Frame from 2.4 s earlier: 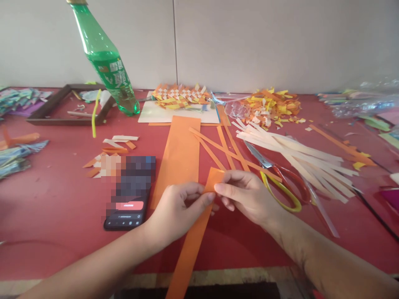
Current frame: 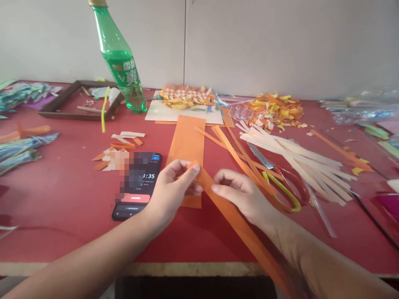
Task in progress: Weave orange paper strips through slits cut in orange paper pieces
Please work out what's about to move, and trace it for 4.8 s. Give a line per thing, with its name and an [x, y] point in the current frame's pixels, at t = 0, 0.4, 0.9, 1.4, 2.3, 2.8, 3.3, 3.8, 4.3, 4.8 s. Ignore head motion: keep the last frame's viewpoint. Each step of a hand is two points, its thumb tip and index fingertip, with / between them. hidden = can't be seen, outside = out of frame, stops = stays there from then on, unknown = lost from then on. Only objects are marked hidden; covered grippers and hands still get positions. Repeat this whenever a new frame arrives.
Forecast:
long orange paper strip: [240, 224] [242, 229] [245, 232] [251, 232] [257, 243] [249, 247] [248, 239] [246, 243] [246, 240] [247, 239]
left hand: [203, 165]/[195, 172] [211, 174]/[206, 177] [216, 184]/[213, 189] unknown
right hand: [211, 184]/[218, 189] [216, 180]/[221, 186] [215, 180]/[217, 184] [218, 175]/[222, 178] [217, 184]/[221, 189] [214, 187]/[218, 189] [213, 187]/[216, 189] [211, 193]/[214, 194] [210, 191]/[214, 194] [213, 187]/[218, 191]

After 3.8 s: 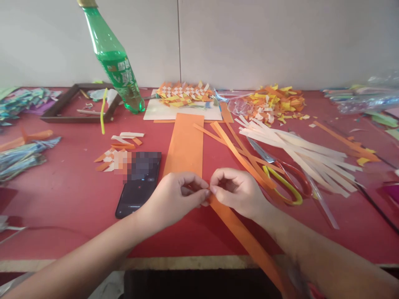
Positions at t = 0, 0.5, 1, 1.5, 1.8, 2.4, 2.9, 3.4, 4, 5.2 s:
long orange paper strip: [244, 236] [245, 233] [245, 233] [245, 233] [245, 232] [247, 234] [239, 221] [238, 225] [222, 201] [210, 181]
left hand: [210, 192]/[209, 195] [156, 176]/[156, 165] [136, 181]/[142, 171] [135, 182]/[139, 175] [134, 184]/[139, 178] [166, 185]/[171, 179] [215, 173]/[210, 178] [215, 179]/[212, 185] [189, 146]/[183, 149] [211, 168]/[197, 182]
right hand: [209, 189]/[213, 190] [208, 187]/[213, 190] [212, 183]/[217, 187] [212, 183]/[217, 187] [213, 183]/[218, 187] [211, 184]/[217, 187] [215, 172]/[217, 177] [215, 178]/[217, 181] [212, 179]/[216, 183] [214, 176]/[218, 180]

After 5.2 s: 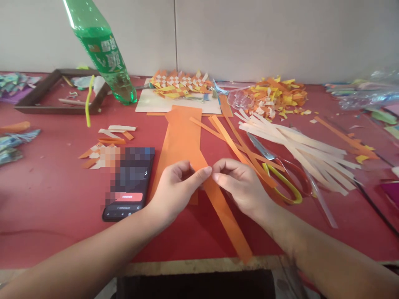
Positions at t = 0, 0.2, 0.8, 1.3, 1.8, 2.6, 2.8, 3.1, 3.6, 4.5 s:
long orange paper strip: [208, 180] [194, 165] [194, 162] [164, 144] [202, 164] [235, 216] [230, 215] [233, 221] [237, 231] [236, 233]
left hand: [209, 166]/[193, 181] [198, 153]/[196, 159] [207, 163]/[206, 167] [157, 124]/[157, 133] [201, 157]/[203, 164] [209, 166]/[201, 152] [212, 169]/[205, 151] [212, 174]/[199, 145] [217, 175]/[208, 177] [213, 173]/[211, 183]
right hand: [212, 175]/[216, 179] [211, 178]/[215, 182] [212, 179]/[218, 183] [213, 180]/[219, 184] [225, 164]/[224, 176] [213, 170]/[220, 186] [211, 170]/[207, 179] [211, 173]/[215, 179] [213, 169]/[215, 172] [213, 174]/[216, 177]

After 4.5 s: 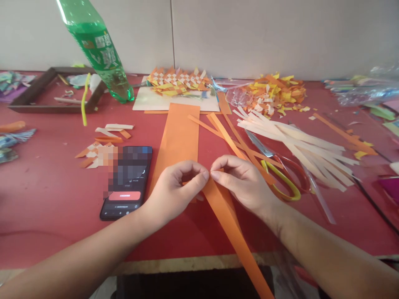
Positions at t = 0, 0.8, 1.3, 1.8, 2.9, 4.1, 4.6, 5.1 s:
long orange paper strip: [234, 230] [235, 227] [231, 227] [231, 224] [233, 218] [213, 217] [209, 211] [208, 207]
left hand: [210, 170]/[208, 181] [208, 166]/[204, 178] [205, 164]/[202, 176] [207, 164]/[204, 175] [214, 170]/[205, 183] [206, 165]/[204, 174] [211, 168]/[207, 179] [206, 164]/[201, 176]
right hand: [211, 172]/[214, 175] [210, 170]/[216, 175] [210, 168]/[220, 174] [214, 164]/[221, 170] [215, 162]/[222, 171] [211, 168]/[214, 173] [215, 163]/[217, 168] [211, 169]/[216, 174]

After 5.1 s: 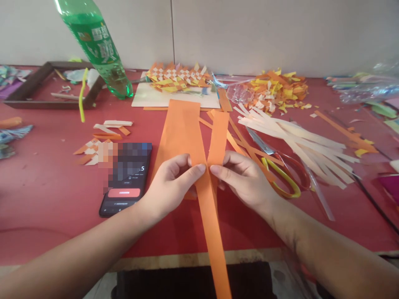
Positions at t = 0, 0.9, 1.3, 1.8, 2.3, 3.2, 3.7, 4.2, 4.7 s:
long orange paper strip: [208, 203] [214, 196] [214, 196] [214, 190] [215, 186] [214, 178] [214, 170] [219, 161] [217, 151]
left hand: [207, 161]/[201, 173] [207, 161]/[204, 174] [211, 166]/[202, 178] [211, 166]/[204, 178] [212, 167]/[208, 178] [214, 166]/[213, 173] [218, 172]/[214, 179] [214, 168]/[209, 183] [216, 172]/[215, 180]
right hand: [211, 166]/[217, 171] [214, 162]/[217, 170] [218, 160]/[220, 175] [216, 159]/[220, 171] [215, 163]/[226, 178] [214, 169]/[223, 180] [218, 168]/[222, 180] [218, 163]/[227, 177] [218, 168]/[225, 181]

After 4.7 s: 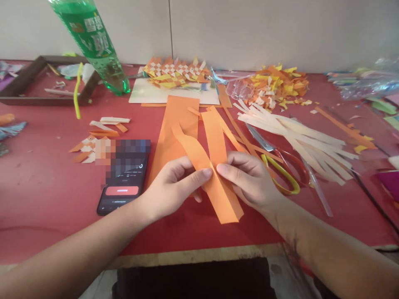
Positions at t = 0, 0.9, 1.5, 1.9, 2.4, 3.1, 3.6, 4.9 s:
long orange paper strip: [216, 148] [225, 130] [205, 137] [208, 130] [195, 137] [197, 136] [197, 137] [223, 173]
torn orange paper strip half: hidden hidden hidden [182, 141] [178, 138] [178, 137] [179, 138] [185, 178]
black smartphone: [125, 177] [125, 177] [125, 177] [125, 177] [125, 177] [125, 177] [128, 192] [120, 212]
left hand: [216, 169]/[214, 177] [213, 163]/[210, 173] [214, 167]/[220, 171] [216, 169]/[212, 181] [215, 184]/[194, 199] [144, 162]/[127, 132] [147, 170]/[138, 146] [186, 148]/[166, 108]
right hand: [217, 165]/[225, 178] [219, 160]/[228, 175] [218, 163]/[230, 180] [220, 159]/[230, 177] [214, 162]/[225, 180] [215, 159]/[215, 173] [215, 162]/[218, 177] [251, 185]/[268, 197]

